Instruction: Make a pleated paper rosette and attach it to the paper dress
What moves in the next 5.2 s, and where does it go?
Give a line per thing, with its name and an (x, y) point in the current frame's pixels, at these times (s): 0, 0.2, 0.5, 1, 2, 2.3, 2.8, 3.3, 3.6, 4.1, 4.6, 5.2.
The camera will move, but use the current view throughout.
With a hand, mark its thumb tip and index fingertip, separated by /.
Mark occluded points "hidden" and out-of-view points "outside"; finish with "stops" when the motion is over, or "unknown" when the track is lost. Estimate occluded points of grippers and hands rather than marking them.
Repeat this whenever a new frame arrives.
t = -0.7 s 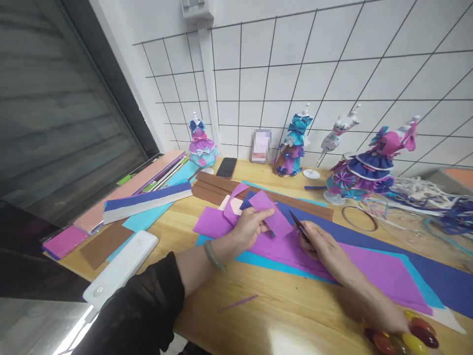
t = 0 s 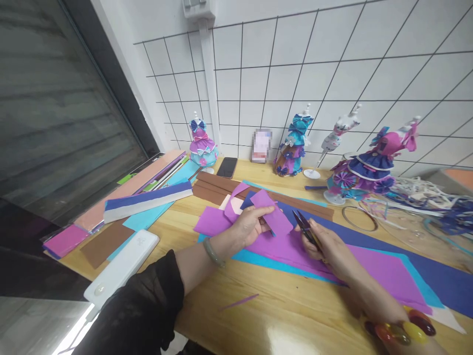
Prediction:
black and yellow snips: (306, 229) (303, 232) (301, 235) (296, 234) stops
right hand: (310, 223)/(297, 232) (306, 225)/(298, 238) (302, 228)/(293, 241) (300, 229)/(298, 243) (298, 229)/(293, 239) (298, 229)/(292, 239) (298, 229)/(299, 244) (297, 229)/(300, 245) (298, 229)/(298, 244) (297, 229)/(306, 249) stops

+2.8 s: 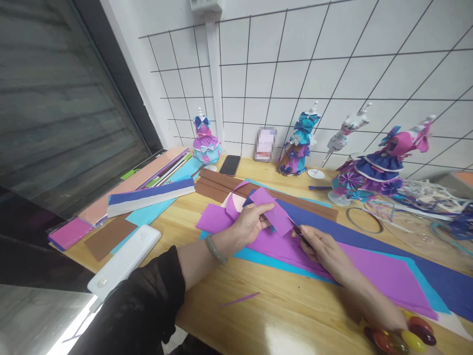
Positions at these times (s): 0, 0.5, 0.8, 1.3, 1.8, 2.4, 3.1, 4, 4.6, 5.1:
small purple paper rectangle: (272, 211) (272, 211) (273, 212) (275, 213) (276, 214) (278, 215) (279, 216) (283, 219) stops
left hand: (274, 206)/(275, 204) (275, 205)/(276, 203) (275, 205)/(276, 204) (280, 209)/(279, 210) (280, 209)/(282, 208) (283, 212)/(284, 212) (285, 214)/(284, 216) (292, 221)/(290, 221) stops

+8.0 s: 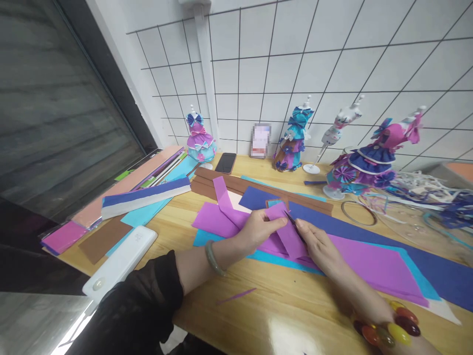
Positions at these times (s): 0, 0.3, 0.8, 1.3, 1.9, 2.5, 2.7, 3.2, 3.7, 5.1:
small purple paper rectangle: (287, 230) (287, 229) (287, 231) (289, 234) (290, 235) (290, 237) (289, 237) (278, 219) (283, 223) (286, 240)
black and yellow snips: (294, 223) (294, 222) (293, 222) (294, 221) (294, 222) (296, 225) (296, 226) (311, 220) (325, 229) (325, 229)
stack of blue and brown paper rectangles: (275, 203) (275, 203) (275, 203) (275, 203) (275, 203) (275, 203) (275, 203) (275, 203) (275, 203) (277, 227)
left hand: (288, 220)/(289, 222) (288, 220)/(290, 224) (287, 217)/(289, 219) (290, 221)/(292, 222) (290, 222)/(291, 224) (293, 225)/(294, 226) (292, 225)/(294, 226) (284, 211)/(284, 212) (291, 221)/(289, 228) (280, 225)/(269, 197)
right hand: (295, 223)/(287, 232) (295, 222)/(288, 233) (294, 222)/(289, 234) (295, 223)/(282, 224) (295, 223)/(283, 226) (295, 222)/(287, 230) (295, 222)/(291, 234) (312, 218)/(318, 222) (290, 231)/(290, 232) (283, 234)/(284, 234)

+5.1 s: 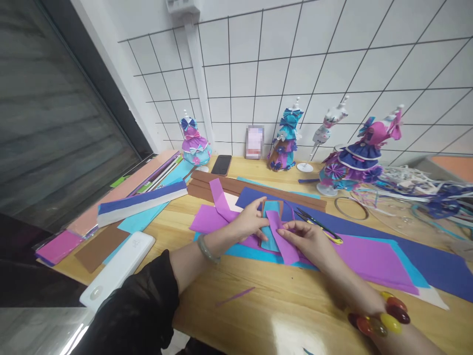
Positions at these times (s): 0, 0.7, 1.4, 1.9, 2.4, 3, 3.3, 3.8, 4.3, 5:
small purple paper rectangle: (282, 238) (314, 209) (280, 233) (281, 231) (281, 232) (278, 232) (277, 231) (277, 229) (281, 249) (286, 242)
stack of blue and brown paper rectangles: (271, 226) (272, 227) (270, 237) (269, 233) (271, 232) (276, 232) (275, 231) (276, 230) (280, 249) (285, 241)
left hand: (276, 224)/(264, 197) (275, 225)/(274, 217) (280, 225)/(283, 224) (276, 216)/(276, 224) (273, 209)/(280, 223) (279, 219)/(282, 223) (278, 217)/(280, 224) (280, 217)/(279, 227) (291, 234)/(284, 239) (285, 231)/(278, 239)
right hand: (279, 233)/(280, 233) (313, 208)/(314, 209) (278, 227)/(277, 224) (280, 227)/(278, 222) (281, 226)/(279, 222) (279, 228)/(277, 221) (277, 229)/(278, 220) (292, 220)/(291, 225) (289, 222)/(290, 210) (296, 217)/(299, 209)

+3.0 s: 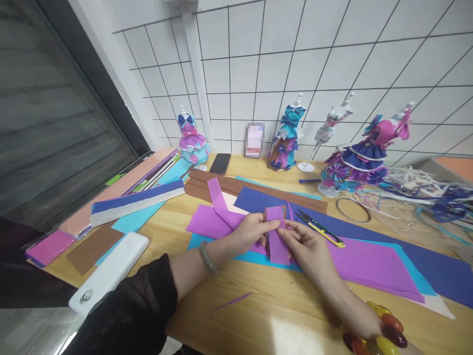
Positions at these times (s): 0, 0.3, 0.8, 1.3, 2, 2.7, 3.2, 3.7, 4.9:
small purple paper rectangle: (278, 235) (276, 234) (277, 232) (280, 253) (286, 245) stops
stack of blue and brown paper rectangles: (275, 235) (275, 234) (276, 233) (279, 253) (284, 245) (287, 245) stops
left hand: (279, 222)/(282, 225) (278, 220)/(280, 227) (280, 220)/(279, 230) (291, 238)/(284, 243) (285, 235)/(278, 242) (286, 237)/(284, 245) (286, 244)/(288, 246) (290, 247)/(290, 248) (290, 252)/(291, 247)
right hand: (279, 231)/(276, 223) (277, 233)/(277, 223) (293, 223)/(292, 228) (289, 226)/(290, 212) (296, 220)/(300, 211) stops

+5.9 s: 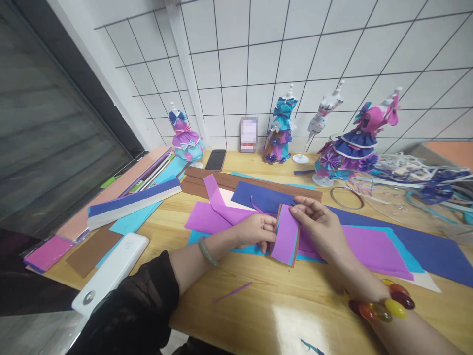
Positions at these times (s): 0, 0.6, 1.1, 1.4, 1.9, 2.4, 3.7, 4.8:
small purple paper rectangle: (286, 235) (286, 235) (284, 238) (283, 232) (278, 221) (281, 225) stops
stack of blue and brown paper rectangles: (286, 236) (286, 235) (283, 238) (282, 232) (278, 222) stops
left hand: (282, 243)/(288, 235) (281, 233)/(288, 232) (289, 239)/(283, 242) (285, 234)/(281, 235) (280, 223)/(279, 223) (284, 228)/(279, 230) (279, 215)/(282, 219) (274, 212)/(273, 222)
right hand: (293, 209)/(295, 200) (293, 209)/(296, 199) (289, 210)/(292, 201) (291, 209)/(290, 201) (289, 210)/(290, 208) (284, 214)/(285, 218) (282, 218)/(283, 216) (281, 218)/(282, 221)

